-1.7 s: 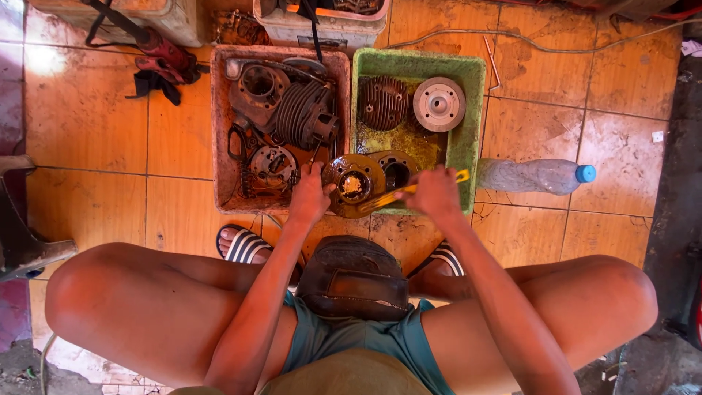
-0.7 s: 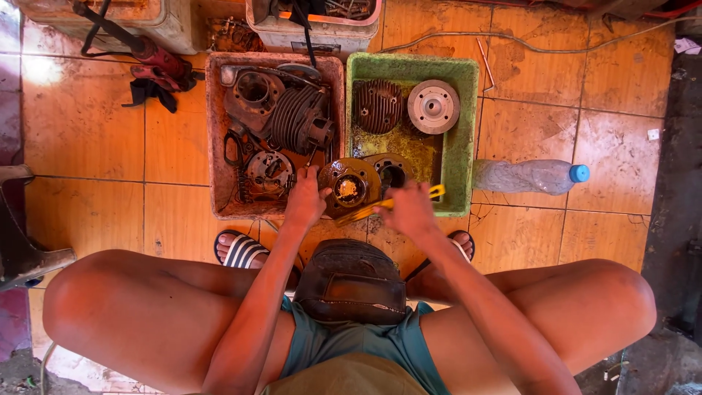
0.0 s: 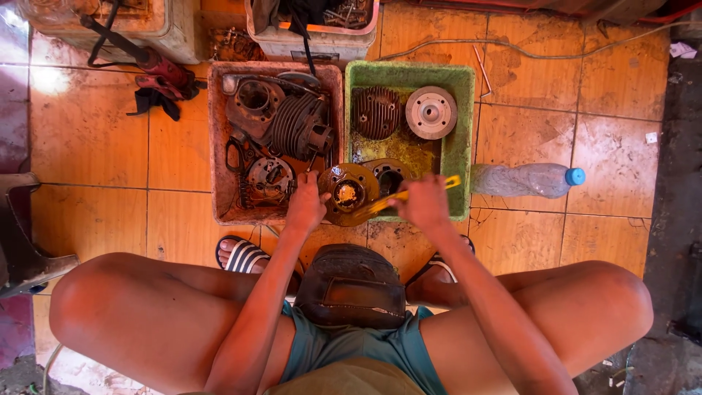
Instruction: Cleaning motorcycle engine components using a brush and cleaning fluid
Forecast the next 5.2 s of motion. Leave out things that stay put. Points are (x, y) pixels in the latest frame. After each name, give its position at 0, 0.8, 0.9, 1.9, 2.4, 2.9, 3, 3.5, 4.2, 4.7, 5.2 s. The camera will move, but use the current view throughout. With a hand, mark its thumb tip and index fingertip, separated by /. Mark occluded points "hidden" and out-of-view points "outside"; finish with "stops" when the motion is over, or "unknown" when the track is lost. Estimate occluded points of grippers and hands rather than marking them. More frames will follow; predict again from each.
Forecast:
yellow-handled wire brush: (400, 197) (398, 202) (390, 208) (400, 200) (387, 210) (397, 204) (412, 193) (395, 203) (401, 198) (383, 213) (399, 199)
right hand: (394, 204)/(404, 199) (386, 211)/(399, 206) (377, 218)/(391, 213) (390, 208)/(398, 202) (378, 215)/(383, 212) (385, 207)/(390, 202) (403, 194)/(410, 193) (382, 209)/(392, 204) (390, 203)/(401, 201) (370, 219)/(380, 215) (386, 201)/(398, 201)

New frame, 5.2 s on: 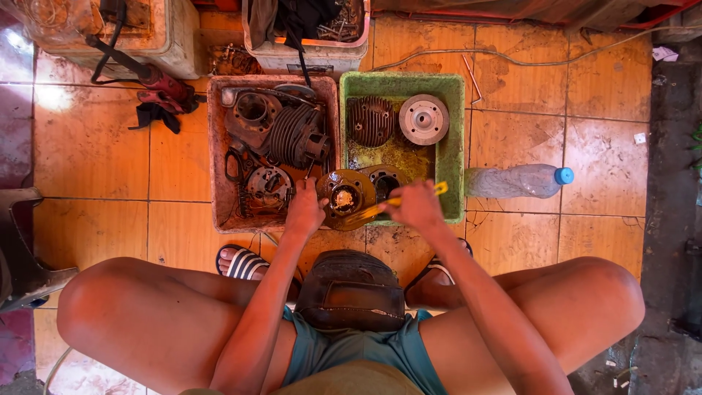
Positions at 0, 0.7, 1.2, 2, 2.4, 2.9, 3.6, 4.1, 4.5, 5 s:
yellow-handled wire brush: (395, 202) (383, 214) (404, 197) (405, 197) (408, 197) (389, 210) (402, 200) (388, 213) (387, 215) (382, 219)
right hand: (383, 204)/(395, 204) (370, 220)/(379, 215) (392, 202)/(403, 199) (391, 203)/(402, 201) (396, 202)/(407, 199) (377, 217)/(385, 214) (389, 203)/(399, 200) (375, 219)/(383, 216) (377, 222)/(385, 217) (371, 225)/(379, 221)

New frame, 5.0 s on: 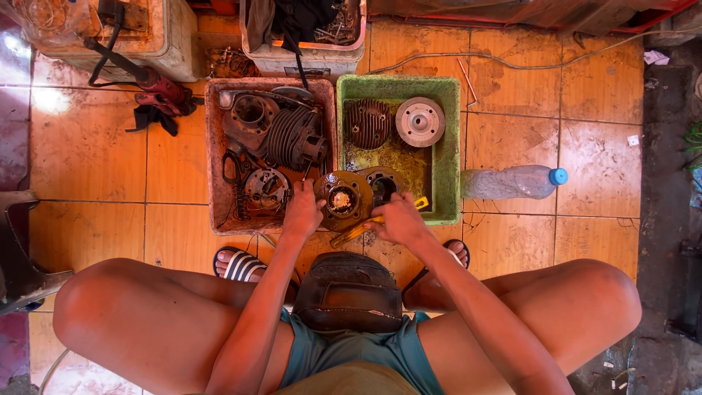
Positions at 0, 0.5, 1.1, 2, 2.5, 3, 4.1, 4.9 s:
yellow-handled wire brush: (380, 221) (385, 216) (399, 199) (393, 203) (380, 217) (386, 212) (385, 214) (384, 218)
right hand: (368, 226)/(376, 222) (374, 222)/(383, 218) (389, 202)/(398, 200) (383, 206)/(391, 205) (368, 222)/(375, 217) (373, 219)/(381, 215) (374, 221)/(379, 216) (373, 223)/(379, 221)

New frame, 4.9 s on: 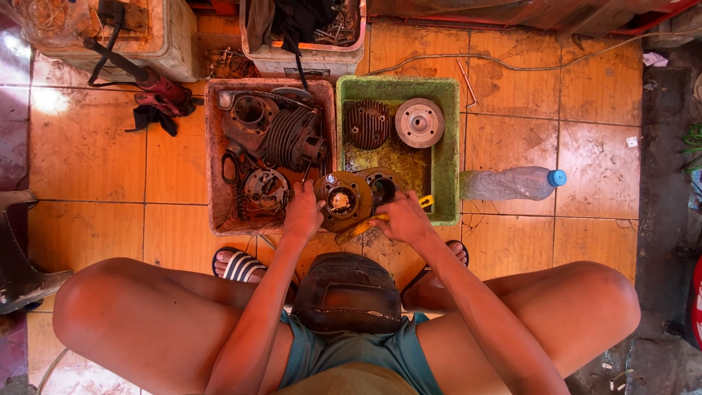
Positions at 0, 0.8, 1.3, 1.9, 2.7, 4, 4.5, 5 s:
yellow-handled wire brush: (384, 218) (382, 217) (386, 214) (396, 204) (390, 206) (385, 218) (389, 212) (394, 203)
right hand: (373, 223)/(379, 221) (370, 221)/(379, 221) (372, 218)/(379, 216) (383, 204)/(392, 203) (379, 207)/(388, 207) (371, 222)/(377, 219) (376, 216)/(382, 213) (382, 205)/(388, 203)

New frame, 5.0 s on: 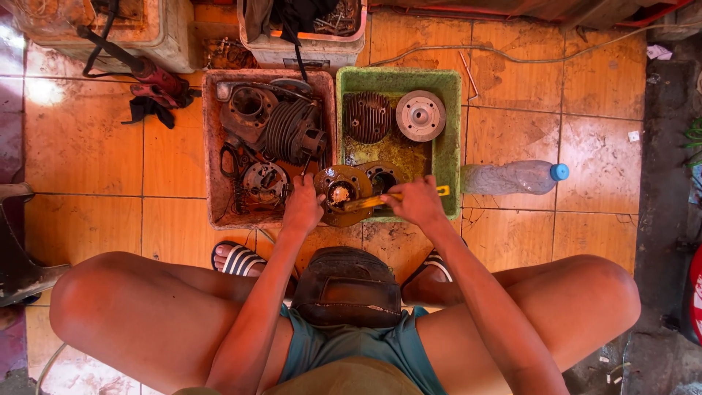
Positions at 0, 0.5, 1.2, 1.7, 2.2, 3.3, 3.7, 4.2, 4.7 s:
yellow-handled wire brush: (395, 197) (394, 200) (401, 195) (386, 207) (377, 216) (384, 216) (388, 217) (367, 222) (371, 220)
right hand: (383, 199)/(389, 197) (380, 202)/(387, 201) (388, 197)/(395, 194) (374, 209)/(383, 207) (363, 218)/(372, 218) (372, 220)/(383, 216) (374, 221)/(385, 218) (359, 224)/(369, 223) (361, 224)/(374, 222)

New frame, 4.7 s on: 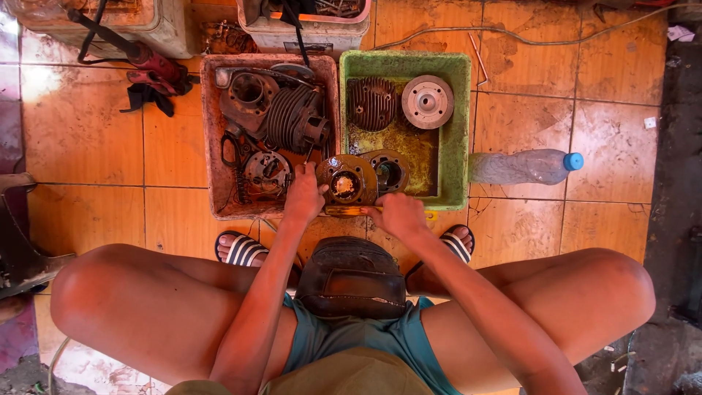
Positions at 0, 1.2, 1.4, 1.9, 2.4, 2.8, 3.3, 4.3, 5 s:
yellow-handled wire brush: (375, 211) (389, 199) (386, 209) (385, 215) (382, 213) (382, 213) (381, 215) (378, 201) (376, 208)
right hand: (364, 215)/(378, 213) (391, 214)/(385, 187) (389, 226)/(383, 197) (382, 227)/(379, 210) (379, 229)/(376, 212) (378, 230)/(376, 207) (378, 230)/(376, 204) (373, 213)/(372, 190) (375, 225)/(372, 205)

